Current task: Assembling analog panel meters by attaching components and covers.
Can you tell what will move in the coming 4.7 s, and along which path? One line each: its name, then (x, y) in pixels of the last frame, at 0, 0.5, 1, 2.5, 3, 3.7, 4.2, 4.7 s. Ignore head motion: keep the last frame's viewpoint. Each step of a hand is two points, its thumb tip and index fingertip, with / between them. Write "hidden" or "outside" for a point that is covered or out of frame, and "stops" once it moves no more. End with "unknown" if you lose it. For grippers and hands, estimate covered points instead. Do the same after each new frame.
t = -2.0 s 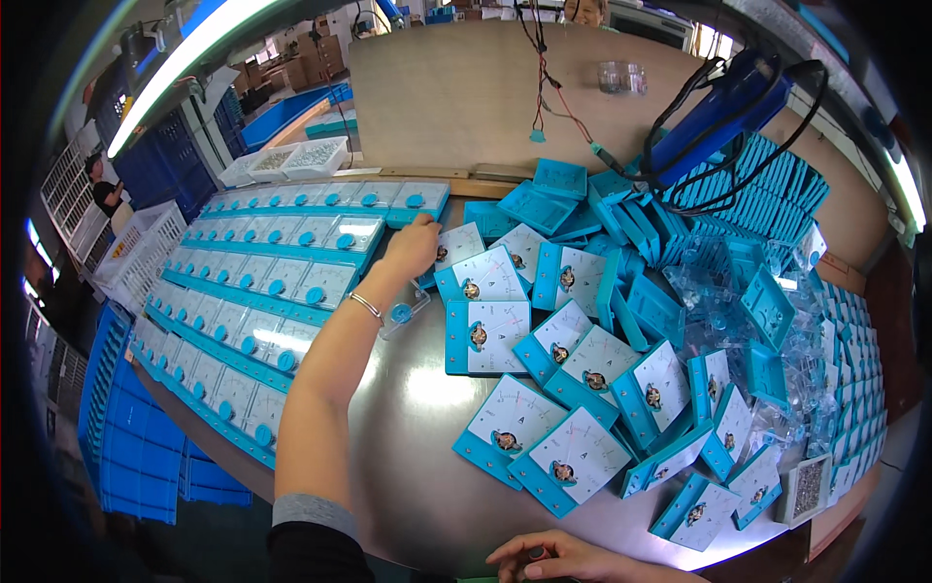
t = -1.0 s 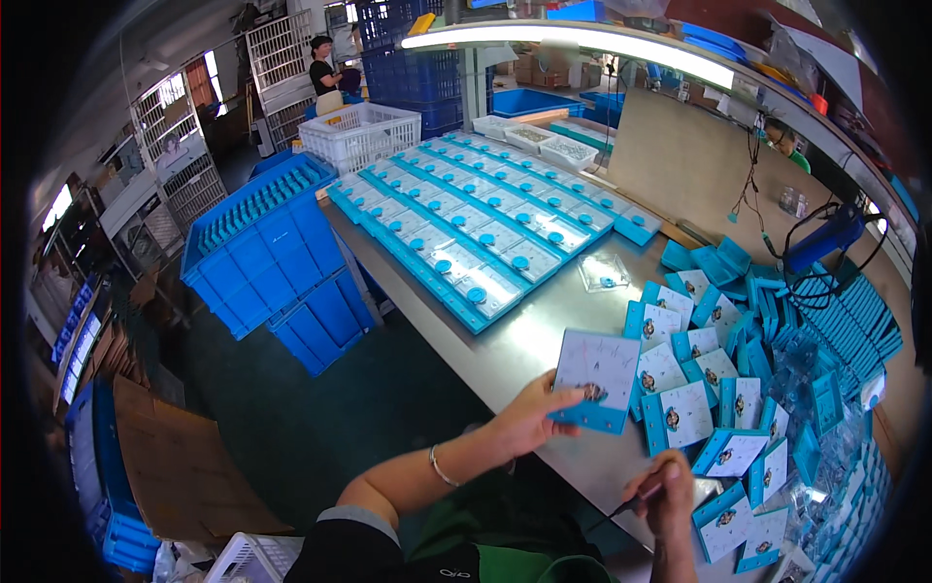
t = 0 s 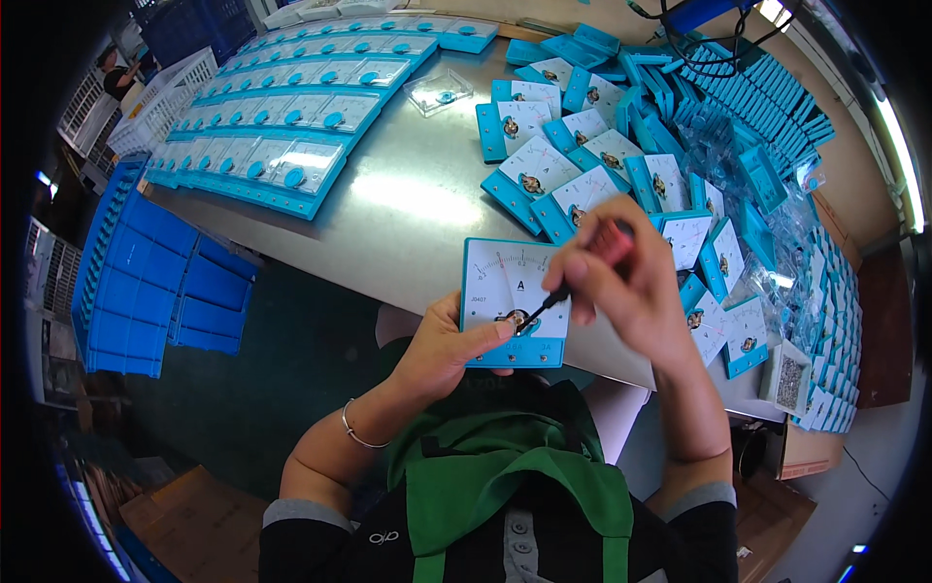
red-handled screwdriver: (580, 273) (460, 155) hidden (602, 341) (605, 346) (608, 343) (607, 331) (653, 347)
teal meter body with white dial: (515, 303) (406, 280) (395, 334) (480, 270) (489, 282) (499, 288) (500, 276) (493, 273)
clear cover with teal knob: (440, 92) (440, 92) (387, 173) (587, 318) (584, 323) (584, 326) (583, 314) (609, 321)
left hand: (509, 325)/(513, 304) (411, 316)/(414, 284) (393, 371)/(391, 317) (474, 294)/(478, 275) (486, 302)/(489, 281) (497, 308)/(502, 290) (498, 294)/(501, 272) (497, 293)/(498, 277)
right hand: (574, 253)/(587, 238) (452, 171)/(440, 142) (396, 204)/(398, 202) (580, 356)/(590, 300) (583, 363)/(586, 308) (583, 366)/(590, 309) (582, 356)/(590, 298) (613, 374)/(627, 304)

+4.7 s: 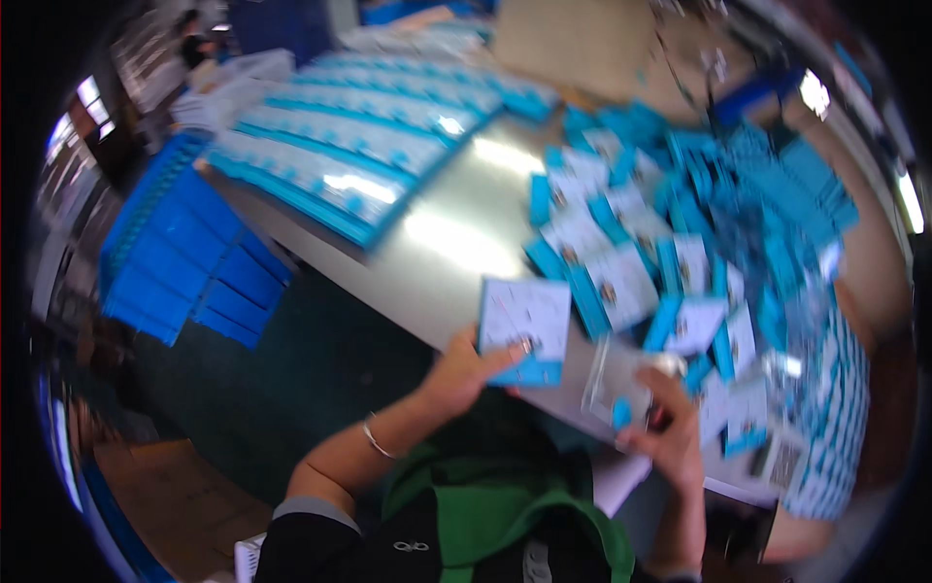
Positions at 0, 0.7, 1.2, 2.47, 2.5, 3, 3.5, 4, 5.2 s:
red-handled screwdriver: (655, 417) (618, 368) (616, 413) hidden hidden hidden (628, 441) hidden (642, 431)
teal meter body with white dial: (524, 331) (577, 370) (574, 378) (590, 417) (596, 420) (605, 434) (592, 406) (548, 300) (525, 370)
clear cover with teal knob: (619, 388) (584, 353) (577, 370) (594, 408) (600, 411) (612, 426) (597, 398) (535, 293) (504, 356)
left hand: (525, 349)/(528, 335) (523, 343)/(568, 359) (553, 401)/(563, 378) (564, 436)/(580, 419) (567, 438)/(583, 421) (579, 452)/(593, 435) (564, 427)/(580, 408) (547, 341)/(506, 256) (505, 415)/(495, 313)
right hand: (615, 437)/(638, 375) (586, 400)/(597, 336) (586, 429)/(612, 358) (580, 446)/(580, 424) (582, 447)/(581, 426) (585, 460)/(591, 437) (596, 447)/(594, 429) (569, 348)/(584, 340) (574, 421)/(613, 366)

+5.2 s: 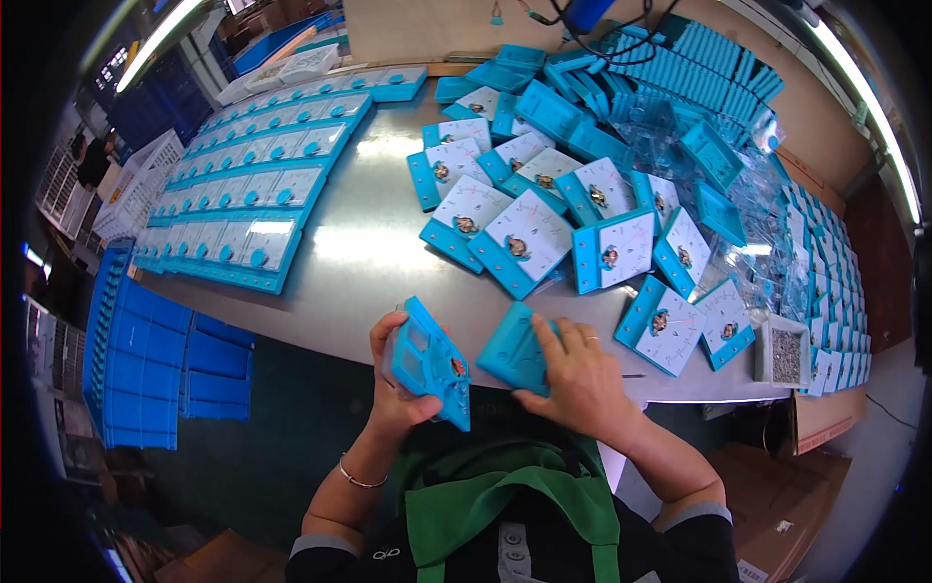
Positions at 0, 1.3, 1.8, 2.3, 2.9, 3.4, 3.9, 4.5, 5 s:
red-handled screwdriver: (604, 376) (573, 372) (546, 353) (531, 352) (599, 325) (580, 352) (582, 358) (592, 329) (649, 149)
teal meter body with white dial: (434, 364) (519, 337) (377, 138) (377, 115) stops
clear cover with teal knob: (406, 359) (521, 326) (378, 132) (378, 109) stops
teal plastic back cover: (521, 350) (534, 348) (387, 152) (376, 131) hidden hidden hidden hidden hidden
teal meter body with white dial: (459, 137) (459, 137) (459, 137) (453, 136) (463, 281) (497, 340) (507, 343) (535, 360) (521, 332)
left hand: (436, 413)/(400, 313) (517, 408)/(533, 343) (373, 168)/(387, 129) (438, 141)/(438, 127) (427, 287)/(443, 263) (495, 360)/(499, 341) (501, 364)/(504, 343) (528, 390)/(529, 369) (507, 369)/(508, 340)
right hand: (529, 388)/(547, 320) (593, 303)/(546, 295) (536, 329)/(493, 326) (515, 346)/(484, 348) (644, 299)/(614, 295) (575, 354)/(593, 332) (573, 357)/(592, 341) (590, 307)/(597, 310) (646, 149)/(647, 145)

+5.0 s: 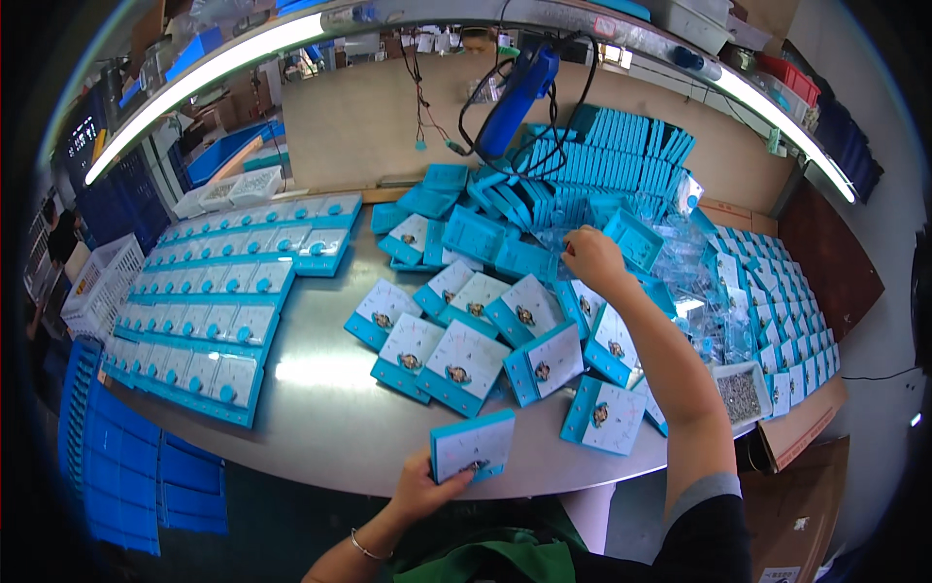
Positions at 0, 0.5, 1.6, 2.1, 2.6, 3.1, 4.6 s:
red-handled screwdriver: (571, 251) (578, 244) (535, 469) (540, 455) (522, 465) (522, 469) hidden
teal meter body with white dial: (473, 447) (468, 455) (492, 512) (404, 482) (483, 485) (483, 485) (494, 494)
clear cover with teal knob: (561, 248) (530, 238) (494, 454) (495, 444) (482, 465) (482, 469) (497, 482)
left hand: (468, 479)/(465, 453) (466, 485)/(465, 460) (461, 529)/(482, 518) (393, 497)/(402, 477) (429, 473)/(473, 467) (426, 474)/(476, 471) (476, 517)/(492, 493)
right hand: (568, 251)/(568, 247) (557, 248)/(558, 255) (519, 483)/(499, 448) (520, 481)/(503, 436) (506, 493)/(486, 452) (505, 498)/(483, 459) (506, 521)/(501, 507)

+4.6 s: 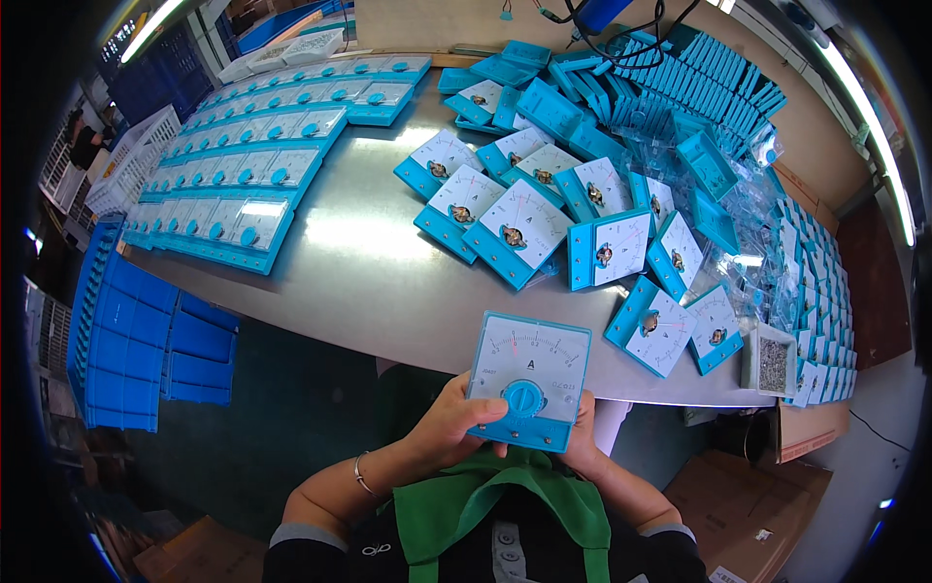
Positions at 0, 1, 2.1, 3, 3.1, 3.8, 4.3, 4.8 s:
red-handled screwdriver: hidden hidden hidden (489, 367) (502, 353) (519, 331) (477, 345) hidden
teal meter body with white dial: (527, 382) (422, 293) (405, 357) (420, 307) (392, 247) (369, 238) (425, 326) (458, 356)
clear cover with teal knob: (530, 370) (393, 283) (374, 345) (402, 308) (379, 251) (352, 219) (412, 316) (443, 352)
teal plastic back cover: (550, 109) (550, 109) (506, 338) (439, 305) (410, 240) (380, 242) (439, 336) (477, 363)
left hand: (502, 405)/(522, 383) (423, 316)/(395, 237) (389, 390)/(386, 296) (455, 368)/(405, 256) (421, 294)/(381, 204) (356, 274)/(359, 202) (409, 400)/(406, 306) (447, 417)/(440, 353)
right hand: (526, 420)/(525, 402) (481, 242)/(486, 223) (528, 351)/(540, 302) (452, 385)/(466, 302) (465, 367)/(469, 298) (482, 331)/(473, 296) (430, 373)/(468, 276) (493, 325)/(466, 299)

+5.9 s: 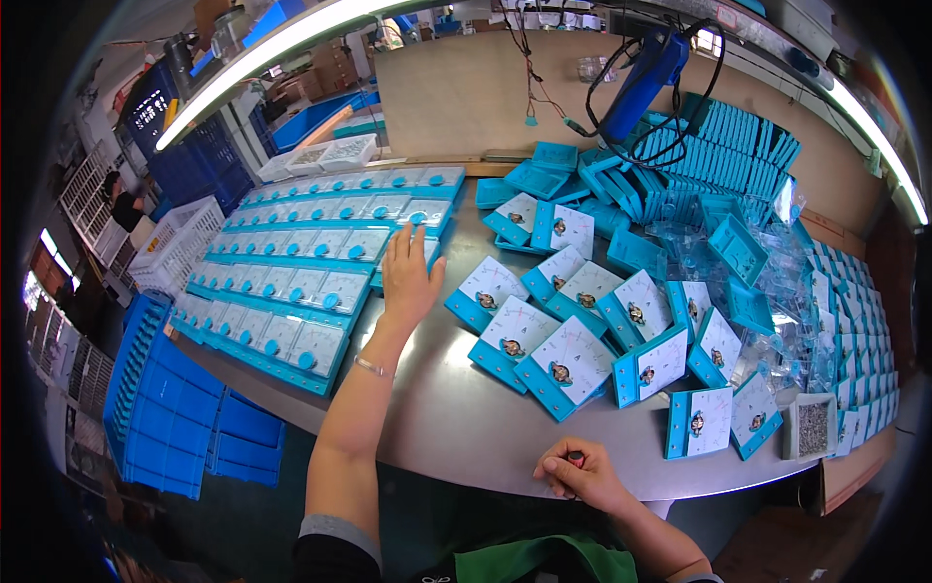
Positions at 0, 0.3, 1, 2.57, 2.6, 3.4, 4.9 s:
red-handled screwdriver: (572, 461) (575, 480) (611, 478) hidden hidden (624, 474) (644, 474)
teal meter body with white dial: (486, 294) (458, 307) (539, 473) (426, 390) (424, 389) (468, 463) (504, 466)
clear cover with teal knob: hidden hidden hidden (689, 254) (690, 239) (599, 460) (594, 452)
left hand: (447, 272)/(426, 243) (444, 311)/(437, 304) (533, 486)/(537, 465) (428, 418)/(418, 398) (426, 414)/(417, 394) (464, 480)/(465, 459) (466, 463)/(497, 455)
right hand: (549, 464)/(545, 469) (556, 471)/(549, 474) (605, 476)/(624, 463) (706, 263)/(710, 257) (707, 258)/(713, 248) (604, 493)/(596, 450) (606, 496)/(601, 440)

